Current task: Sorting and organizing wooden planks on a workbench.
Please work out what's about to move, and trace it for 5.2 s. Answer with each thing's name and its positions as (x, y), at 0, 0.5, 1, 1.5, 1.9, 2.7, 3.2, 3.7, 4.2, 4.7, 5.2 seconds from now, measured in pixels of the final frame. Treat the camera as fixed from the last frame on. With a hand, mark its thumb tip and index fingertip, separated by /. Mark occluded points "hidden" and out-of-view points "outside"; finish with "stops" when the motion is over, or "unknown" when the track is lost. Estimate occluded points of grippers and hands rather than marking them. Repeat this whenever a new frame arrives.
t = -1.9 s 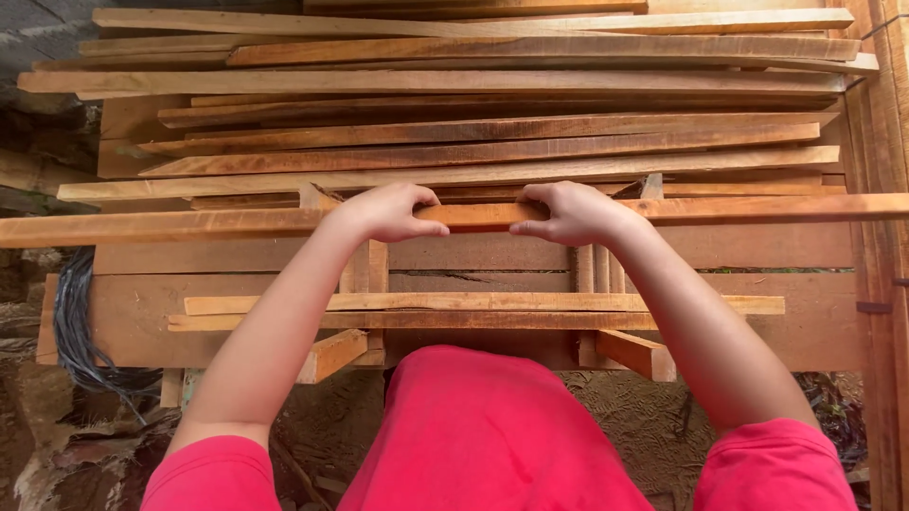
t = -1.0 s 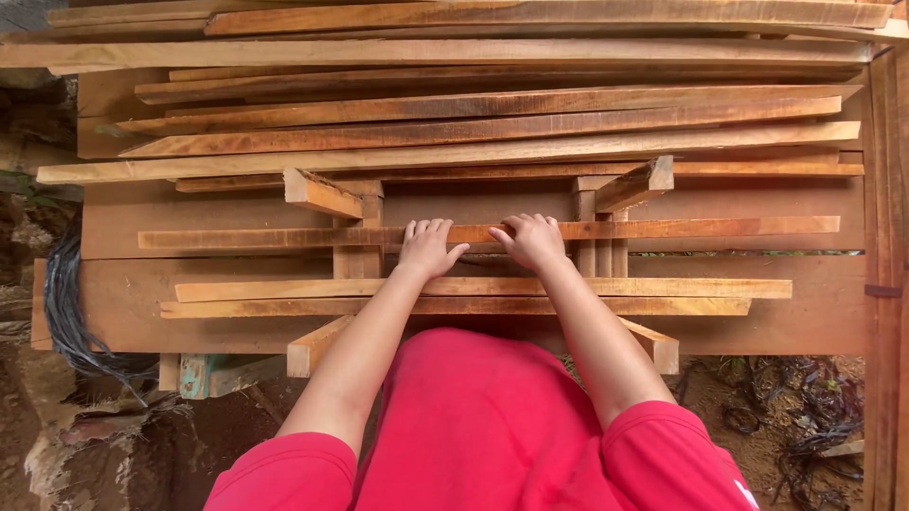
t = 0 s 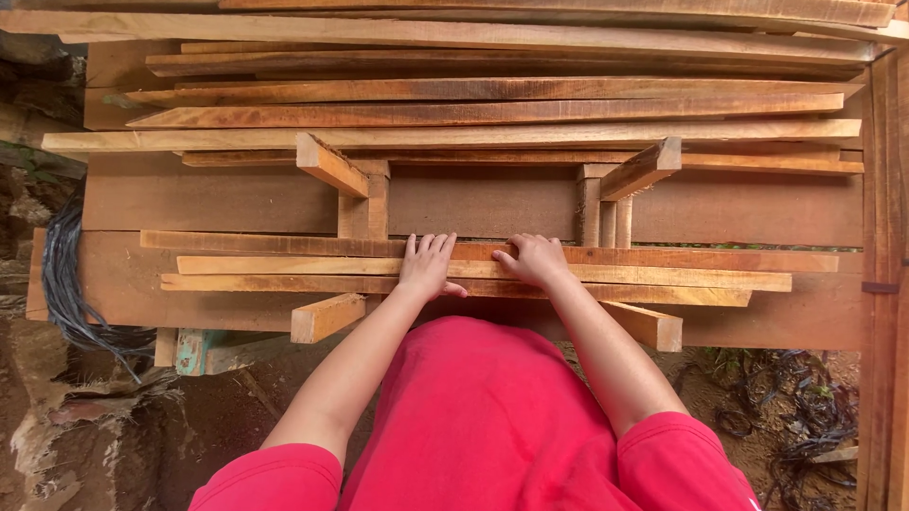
left hand: (463, 293)/(453, 234) (467, 303)/(446, 233) (468, 300)/(446, 232) (467, 296)/(446, 238) (466, 304)/(448, 250) (464, 304)/(449, 262) (462, 300)/(448, 266) (469, 301)/(447, 235) (463, 305)/(443, 239) (466, 306)/(443, 242) (469, 302)/(454, 258)
right hand: (499, 255)/(509, 247) (505, 257)/(512, 240) (497, 262)/(503, 243) (494, 256)/(500, 246) (500, 235)/(505, 231) (491, 283)/(500, 257) (493, 287)/(493, 268) (497, 236)/(503, 224) (489, 264)/(503, 255) (493, 270)/(509, 253) (492, 265)/(501, 249)

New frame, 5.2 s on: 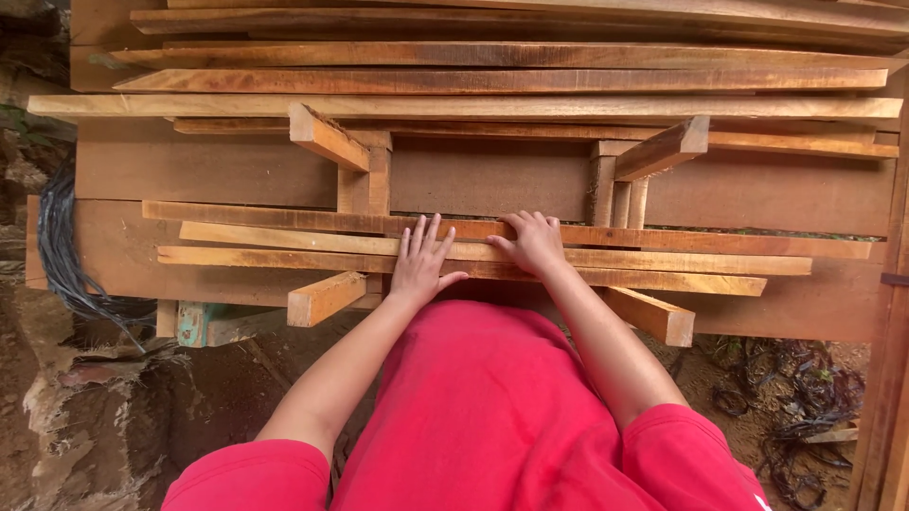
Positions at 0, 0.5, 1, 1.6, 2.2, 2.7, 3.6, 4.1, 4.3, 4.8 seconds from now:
pale yellow plank: (489, 251) (485, 251) (480, 250) (479, 247) (482, 213) (485, 194) (491, 225) (498, 207) (503, 196) (503, 196)
left hand: (467, 276)/(451, 230) (459, 259)/(450, 238) (460, 261)/(451, 240) (460, 260)/(452, 240) (469, 227)/(468, 204) (461, 211)/(459, 191) (476, 281)/(452, 208) (456, 283)/(460, 220) (458, 279)/(458, 220) (462, 271)/(459, 223)
right hand: (491, 239)/(501, 222) (486, 265)/(489, 239) (482, 260)/(491, 241) (482, 262)/(490, 240) (494, 224)/(493, 206) (485, 203)/(483, 185) (482, 243)/(501, 224) (492, 207)/(497, 201) (487, 248)/(499, 236) (494, 240)/(503, 229)

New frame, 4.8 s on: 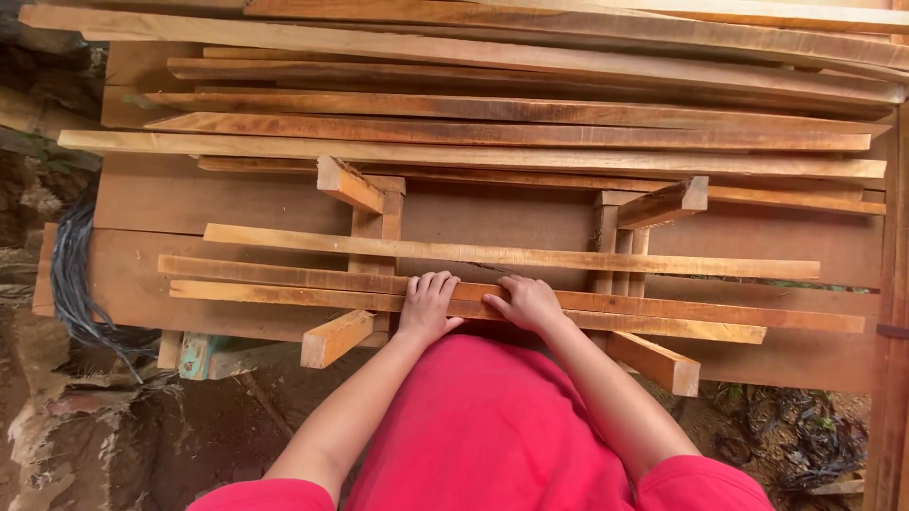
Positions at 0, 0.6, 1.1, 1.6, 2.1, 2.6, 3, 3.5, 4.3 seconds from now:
pale yellow plank: (504, 255) (502, 253) (496, 275) (496, 270) (501, 281) stops
brown plank with pointed end: (508, 133) (508, 133) (508, 133) (508, 133) (508, 133) (497, 130) (501, 144) (512, 196) (487, 234)
left hand: (458, 323)/(457, 276) (459, 318)/(458, 272) (452, 324)/(455, 256) (452, 319)/(454, 254) (479, 272)/(455, 264) (448, 170)/(434, 142) (445, 171)/(439, 151) (438, 200)/(426, 186) (437, 248)/(432, 228)
right hand: (490, 297)/(500, 285) (494, 271)/(497, 264) (499, 277)/(503, 268) (490, 290)/(508, 267) (508, 239)/(517, 234) (526, 167)/(540, 136) (537, 175)/(546, 151) (581, 201)/(585, 187) (513, 250)/(519, 229)

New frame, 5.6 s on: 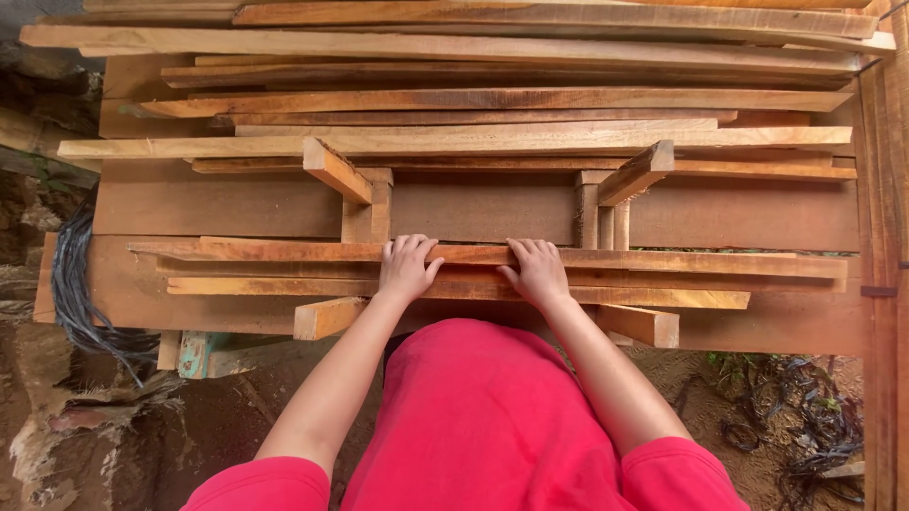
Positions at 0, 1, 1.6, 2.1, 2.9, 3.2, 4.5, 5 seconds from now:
pale yellow plank: (490, 248) (490, 248) (487, 273) (496, 260) stops
brown plank with pointed end: (480, 254) (480, 303) (491, 299) stops
long tapered orange plank: (494, 99) (494, 99) (494, 99) (494, 99) (482, 136) (479, 140) (497, 123) (497, 123)
golden-orange plank: hidden hidden hidden hidden (478, 127) (478, 127) (488, 119) (495, 198)
left hand: (440, 262)/(434, 243) (428, 314)/(433, 289) (445, 275)/(428, 254) (445, 241)/(436, 245) (435, 158)/(421, 143) (443, 166)/(422, 146) (439, 127)/(419, 120) (444, 199)/(418, 206)
right hand: (502, 271)/(508, 240) (511, 319)/(504, 292) (500, 274)/(516, 260) (510, 226)/(519, 220) (516, 158)/(532, 137) (514, 162)/(534, 146) (530, 129)/(556, 110) (557, 199)/(566, 206)

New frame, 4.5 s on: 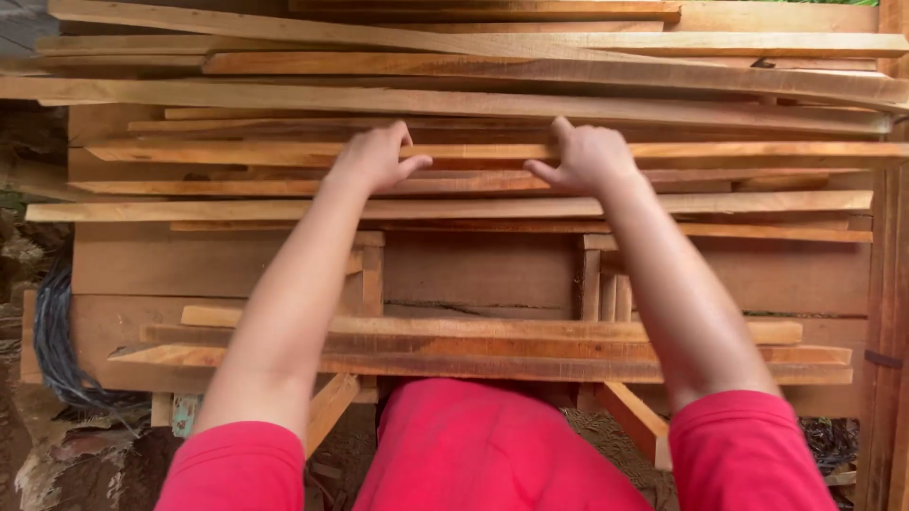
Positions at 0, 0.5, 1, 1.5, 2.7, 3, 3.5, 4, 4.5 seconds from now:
golden-orange plank: (483, 155) (488, 288) (487, 255) (474, 255) (473, 305) (475, 308) (478, 311) (477, 319) (476, 307)
left hand: (426, 163)/(403, 151) (429, 295)/(401, 285) (424, 269)/(425, 248) (444, 249)/(428, 243) (462, 327)/(431, 278) (463, 332)/(437, 290) (451, 319)/(437, 294) (443, 310)/(439, 305) (452, 334)/(438, 293)
right hand: (531, 168)/(562, 142) (558, 294)/(567, 286) (517, 273)/(524, 250) (492, 253)/(503, 247) (480, 317)/(493, 298) (480, 324)/(485, 300) (483, 318)/(490, 299) (484, 317)/(486, 314) (487, 319)/(490, 298)

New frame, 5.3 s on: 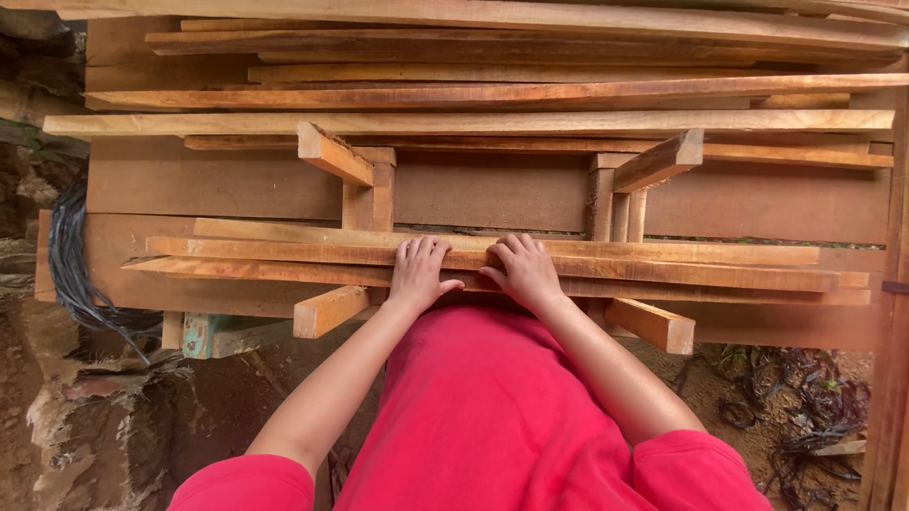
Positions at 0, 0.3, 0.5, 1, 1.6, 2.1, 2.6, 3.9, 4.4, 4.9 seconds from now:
long tapered orange plank: (497, 95) (497, 95) (497, 95) (497, 95) (497, 95) (497, 95) (497, 95) (491, 137) (487, 151) (478, 183)
left hand: (457, 285)/(447, 247) (460, 284)/(445, 245) (461, 283)/(444, 246) (460, 283)/(446, 236) (458, 266)/(455, 246) (459, 272)/(453, 253) (462, 271)/(457, 251) (429, 150)/(423, 136) (438, 150)/(422, 146) (443, 147)/(419, 119)
right hand: (486, 271)/(491, 251) (486, 267)/(491, 248) (485, 269)/(491, 245) (488, 273)/(490, 248) (484, 269)/(487, 246) (485, 274)/(488, 254) (487, 271)/(490, 251) (533, 146)/(543, 129) (529, 159)/(542, 146) (517, 136)/(532, 117)

